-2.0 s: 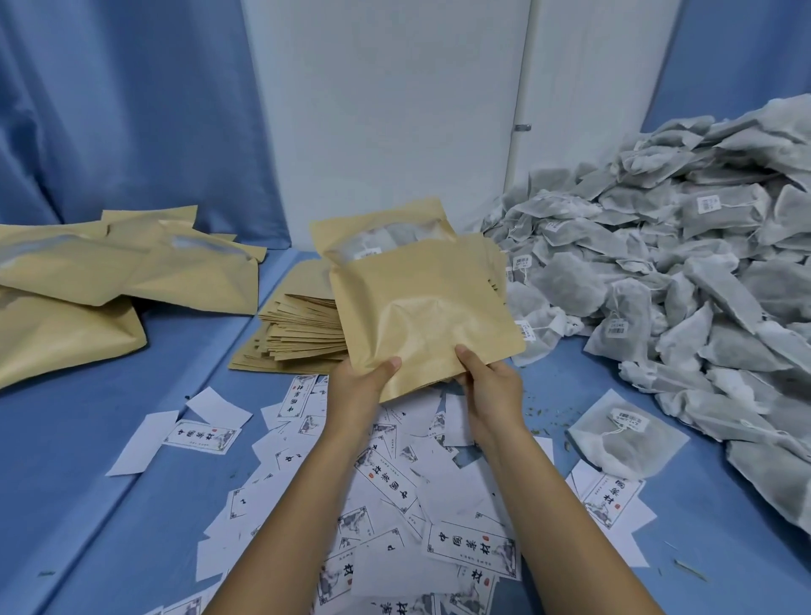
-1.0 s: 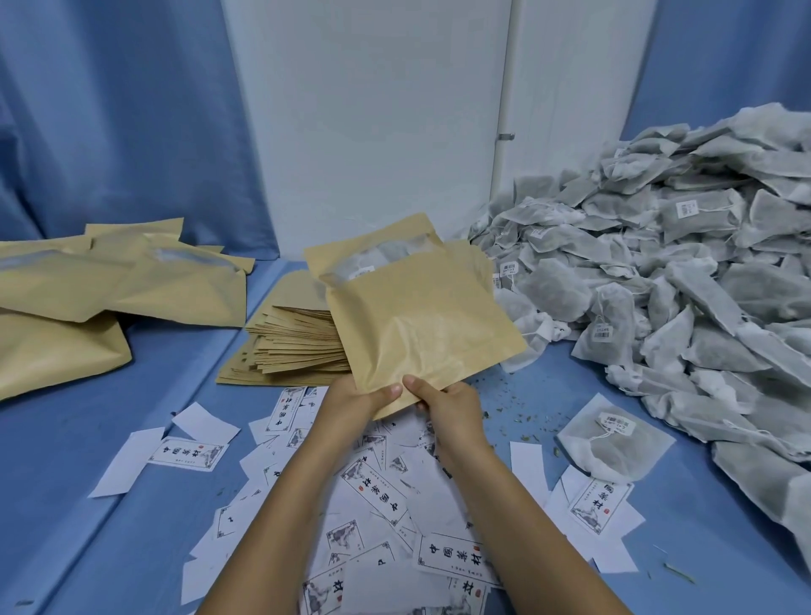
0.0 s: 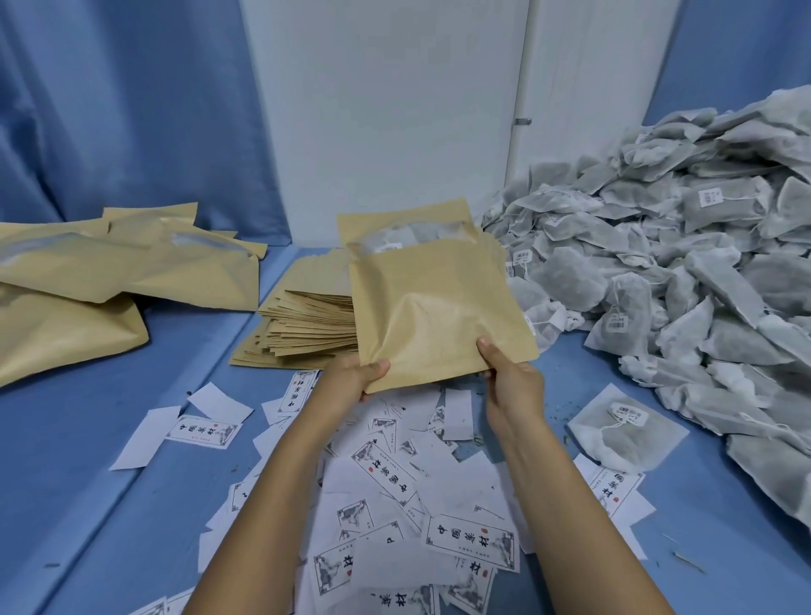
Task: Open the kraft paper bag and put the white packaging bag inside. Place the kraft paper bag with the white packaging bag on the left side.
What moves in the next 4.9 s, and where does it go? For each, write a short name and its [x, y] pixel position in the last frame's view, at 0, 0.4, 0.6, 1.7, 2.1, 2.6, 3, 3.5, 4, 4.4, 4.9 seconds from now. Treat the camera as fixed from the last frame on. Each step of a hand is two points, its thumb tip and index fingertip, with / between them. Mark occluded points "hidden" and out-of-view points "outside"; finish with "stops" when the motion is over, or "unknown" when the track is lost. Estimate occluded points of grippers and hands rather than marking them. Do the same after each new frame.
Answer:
kraft paper bag with window: [433, 295] [430, 289] [402, 272] [142, 228] stops
kraft paper bag with window: hidden hidden [479, 250] [479, 250] [391, 262] [347, 345] [396, 424] [407, 417] [391, 421] stops
left hand: [385, 362]/[386, 371] [363, 346]/[369, 355] [305, 303]/[308, 313] [251, 315]/[264, 334] [362, 322]/[354, 314] [390, 374]/[414, 335] [485, 423]/[478, 372] [529, 389]/[488, 352] [505, 400]/[512, 352] [517, 393]/[507, 390] [481, 406]/[487, 411]
right hand: [477, 340]/[487, 343] [492, 336]/[487, 332] [450, 324]/[446, 314] [248, 344]/[217, 341] [428, 304]/[429, 283] [463, 331]/[469, 323] [509, 399]/[486, 399] [518, 373]/[489, 372] [496, 405]/[473, 388] [496, 405]/[489, 402] [492, 419]/[487, 410]

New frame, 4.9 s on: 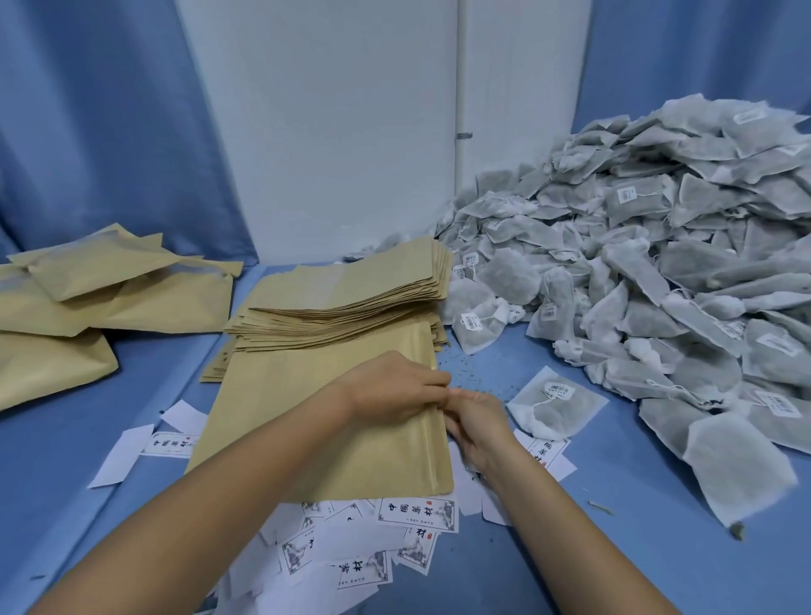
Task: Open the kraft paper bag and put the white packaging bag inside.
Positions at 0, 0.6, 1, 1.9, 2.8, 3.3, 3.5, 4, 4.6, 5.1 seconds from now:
kraft paper bag with window: [329, 412] [314, 409] [344, 383] [429, 389] [428, 377] [426, 380] [415, 383] [440, 379] [443, 378] [448, 377]
white mesh sachet: [555, 404] [555, 404] [555, 404] [538, 405] [545, 312] hidden hidden hidden hidden hidden
white mesh sachet: hidden hidden [608, 313] [608, 313] [608, 313] [608, 313] [608, 313] [602, 311] [567, 310] hidden
left hand: [424, 394]/[430, 399] [407, 352]/[406, 372] [439, 341]/[441, 359] [536, 326]/[495, 339] [521, 302]/[491, 325] [526, 310]/[493, 329] [495, 295]/[470, 321] [539, 307]/[505, 329] [526, 290]/[497, 317] [516, 278]/[487, 311]

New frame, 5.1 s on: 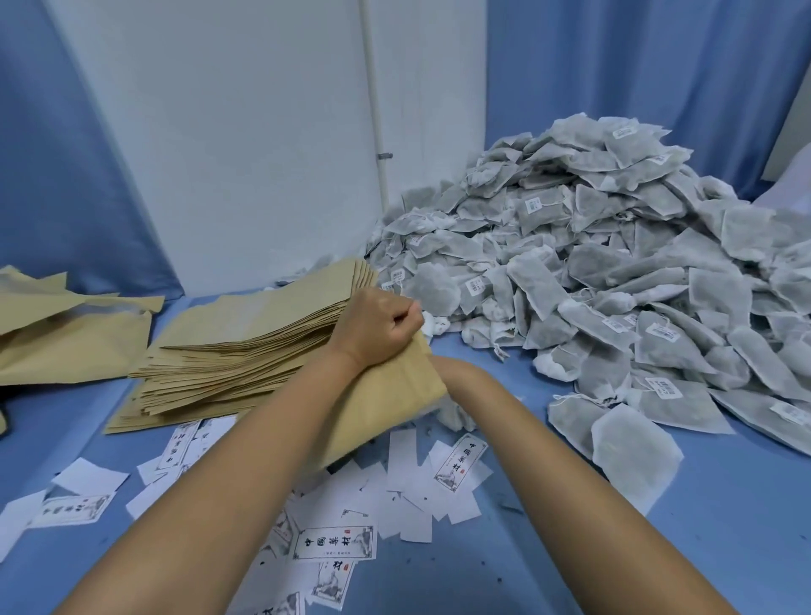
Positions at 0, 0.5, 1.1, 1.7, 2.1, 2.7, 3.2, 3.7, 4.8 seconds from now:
kraft paper bag with window: [342, 403] [307, 425] [294, 436] [240, 397] [242, 277] [285, 314] [281, 314] [275, 332] [251, 344]
white printed label card: hidden hidden hidden [311, 445] [311, 445] [314, 436] [274, 349] hidden hidden
left hand: [412, 297]/[390, 330] [397, 326]/[371, 353] [431, 338]/[399, 363] [363, 302]/[342, 326] [308, 324]/[310, 285] [261, 356]/[272, 346] [249, 364]/[271, 373] [248, 378]/[258, 392] [250, 401]/[265, 392]
right hand: [403, 374]/[393, 367] [485, 417]/[472, 398] [421, 289]/[444, 324] [330, 305]/[315, 318] [334, 281]/[315, 273] [321, 465]/[325, 424] [328, 334]/[319, 338] [294, 323]/[282, 317] [323, 342]/[348, 346]

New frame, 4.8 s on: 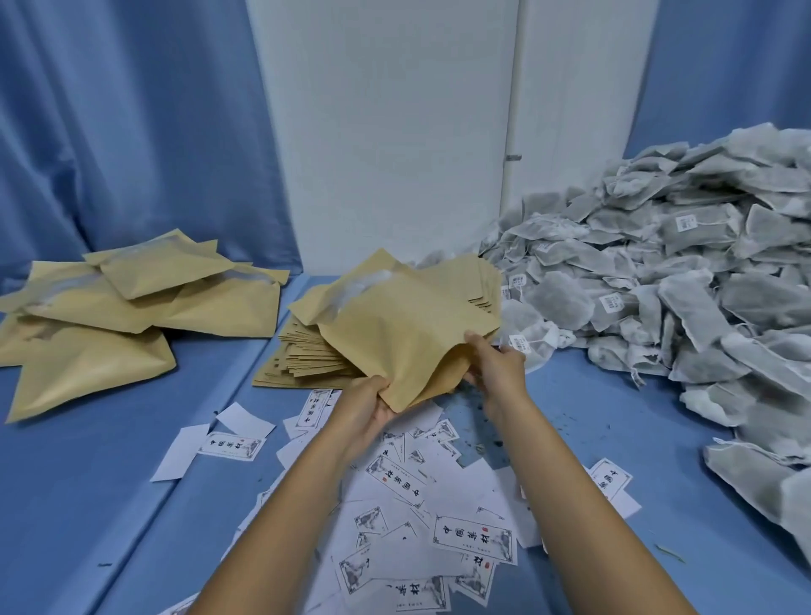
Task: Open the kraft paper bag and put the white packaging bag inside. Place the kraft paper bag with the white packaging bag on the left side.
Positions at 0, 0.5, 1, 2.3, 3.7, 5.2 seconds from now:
kraft paper bag with window: [395, 327] [408, 340] [412, 335] [416, 341] [426, 336] [253, 333]
left hand: [392, 381]/[404, 375] [403, 401]/[393, 382] [405, 401]/[393, 381] [411, 412]/[407, 392] [398, 408]/[399, 390] [165, 384]/[182, 364]
right hand: [464, 336]/[481, 344] [487, 365]/[483, 370] [470, 382]/[476, 384] [424, 403]/[430, 411] [471, 380]/[474, 376] [333, 370]/[324, 349]

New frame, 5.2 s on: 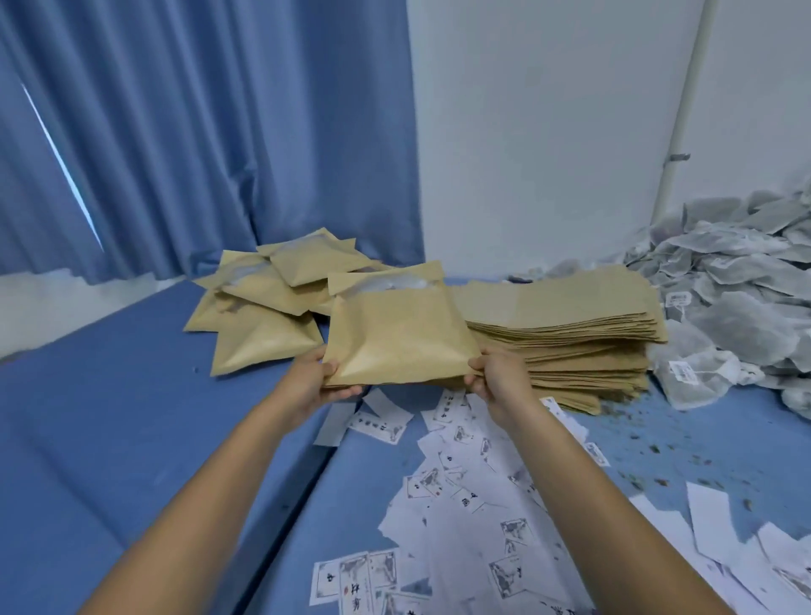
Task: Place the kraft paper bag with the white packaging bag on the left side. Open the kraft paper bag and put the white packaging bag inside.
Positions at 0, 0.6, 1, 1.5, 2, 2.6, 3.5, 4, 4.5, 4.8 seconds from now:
kraft paper bag with window: [398, 327] [364, 295] stops
kraft paper bag with window: [551, 302] [551, 302] [544, 294] [567, 355] [594, 454] [617, 452] [619, 436] [650, 434] [742, 414] outside
left hand: [332, 364]/[345, 348] [408, 337]/[412, 341] [478, 340]/[482, 329] [524, 397]/[544, 373] [625, 438]/[618, 422] [650, 409]/[618, 413] [607, 412]/[607, 422] [654, 410]/[619, 427] [728, 376]/[684, 405] outside/[726, 436]
right hand: [477, 372]/[467, 350] [407, 354]/[391, 354] [560, 339]/[552, 332] [595, 371]/[612, 362] [634, 420]/[612, 425] [640, 411]/[609, 413] [655, 448]/[675, 454] [652, 432]/[649, 436] [645, 436]/[630, 435] [763, 423]/[770, 457]

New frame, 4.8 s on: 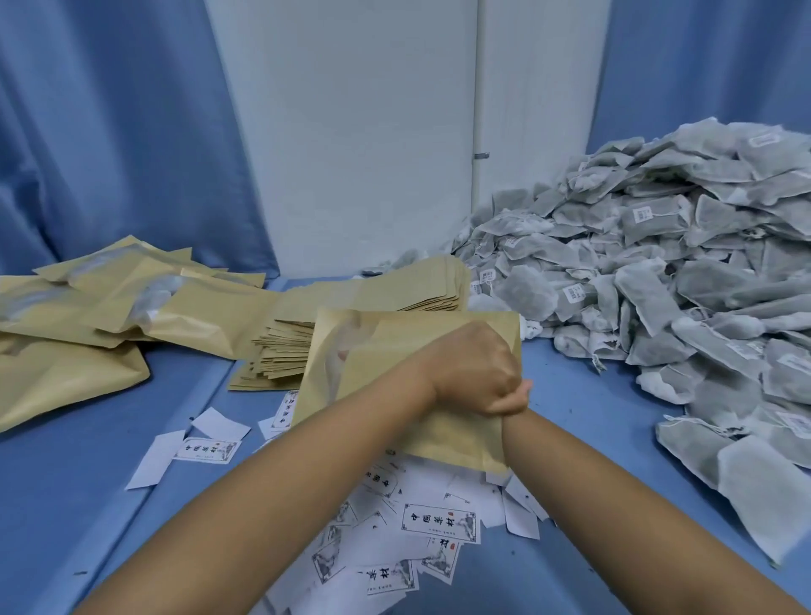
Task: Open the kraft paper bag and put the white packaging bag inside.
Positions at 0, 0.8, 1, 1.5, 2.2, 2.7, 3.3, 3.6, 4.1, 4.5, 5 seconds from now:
kraft paper bag with window: [405, 384] [515, 400] [530, 411] [523, 420] [512, 408] [495, 402] [475, 406] [478, 407] [476, 407] [472, 418] [457, 414]
white mesh sachet: [765, 492] [765, 492] [736, 491] [639, 378] [625, 344] hidden hidden hidden hidden hidden hidden
bunch of white mesh sachets: hidden [781, 402] [781, 402] [781, 402] [781, 402] [781, 402] [781, 402] [698, 357] [668, 343] [660, 339] [673, 334]
left hand: [528, 369]/[481, 385] [706, 377]/[654, 387] [695, 378]/[645, 397] [652, 336]/[612, 371] [615, 317]/[579, 350] [600, 323]/[567, 352] [578, 330]/[541, 357] [588, 336]/[550, 365] [580, 330]/[542, 361] [581, 345]/[543, 374] [551, 325]/[521, 358]
right hand: [512, 369]/[514, 394] [703, 423]/[694, 416] [685, 463]/[694, 441] [621, 385]/[613, 383] [605, 348]/[603, 349] [564, 349]/[566, 351] [663, 368]/[697, 326] [646, 388]/[643, 351] [639, 370]/[624, 353] [607, 388]/[602, 349] [599, 329]/[596, 313]

